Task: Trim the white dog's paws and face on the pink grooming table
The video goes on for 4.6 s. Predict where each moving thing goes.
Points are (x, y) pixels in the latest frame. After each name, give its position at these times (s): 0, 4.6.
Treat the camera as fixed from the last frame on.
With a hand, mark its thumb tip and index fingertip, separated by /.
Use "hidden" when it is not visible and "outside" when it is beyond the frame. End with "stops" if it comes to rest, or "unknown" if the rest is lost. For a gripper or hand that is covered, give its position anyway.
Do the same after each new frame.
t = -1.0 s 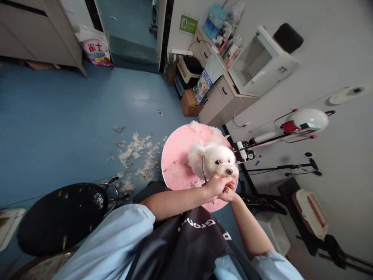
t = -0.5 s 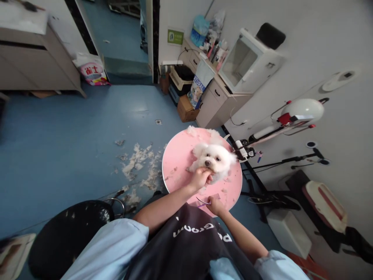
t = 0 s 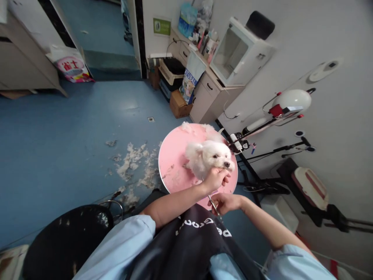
left hand: (226, 173)/(230, 178) (208, 166)/(208, 165)

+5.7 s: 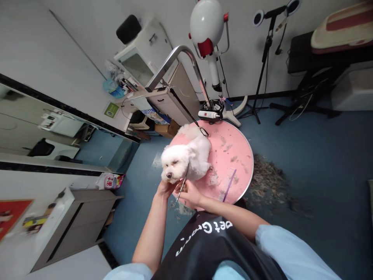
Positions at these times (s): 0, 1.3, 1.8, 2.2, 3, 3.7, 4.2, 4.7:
curved metal grooming scissors: (184, 183) (182, 182) (185, 184) (185, 193) (176, 183) (217, 198) (211, 183) (207, 190)
purple grooming comb: (229, 186) (229, 186) (229, 186) (229, 186) (229, 186) (229, 186) (213, 188) (196, 190)
small white dog: (186, 156) (182, 156) (183, 156) (182, 156) (185, 158) (179, 163) (173, 167) (167, 170)
left hand: (172, 174)/(175, 170) (169, 173)/(173, 164) (177, 182)/(178, 181) (175, 175)/(175, 183) (176, 175)/(172, 185) (185, 177)/(183, 177) (180, 188)/(180, 189) (161, 186)/(166, 187)
right hand: (177, 196)/(180, 187) (177, 190)/(181, 181) (178, 191)/(184, 184) (174, 212)/(179, 201) (164, 188)/(168, 185) (221, 200)/(224, 196) (215, 194)/(216, 188) (197, 200)/(205, 202)

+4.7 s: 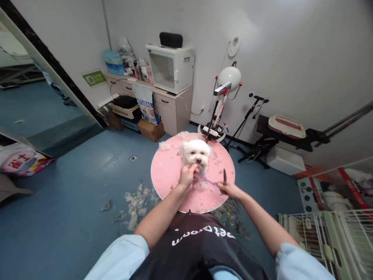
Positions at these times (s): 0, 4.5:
curved metal grooming scissors: (225, 179) (208, 181)
purple grooming comb: (207, 181) (219, 194)

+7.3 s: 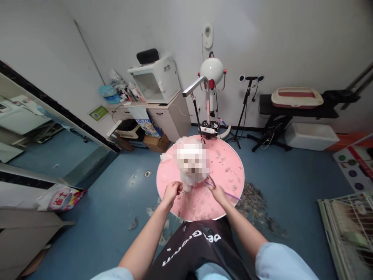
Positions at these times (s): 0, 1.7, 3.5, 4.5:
curved metal grooming scissors: (209, 182) (230, 171) (200, 187) (218, 176)
small white dog: (191, 161) (198, 159) (197, 158) (190, 162)
left hand: (182, 178)/(183, 183) (208, 163)/(204, 160) (205, 160)/(203, 160) (183, 161)/(186, 162)
right hand: (206, 185)/(207, 186) (224, 175)/(222, 177) (191, 190)/(193, 187) (233, 176)/(224, 180)

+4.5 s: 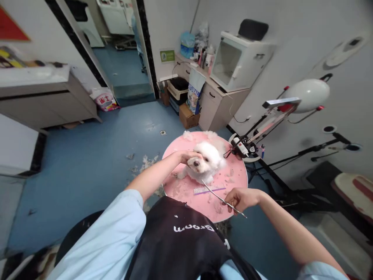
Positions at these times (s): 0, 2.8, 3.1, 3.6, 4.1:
curved metal grooming scissors: (221, 200) (213, 186) (205, 201) (208, 191) hidden
right hand: (236, 216)/(224, 208) (224, 201)/(214, 197) (215, 208)/(211, 207) (208, 194)/(211, 195) unknown

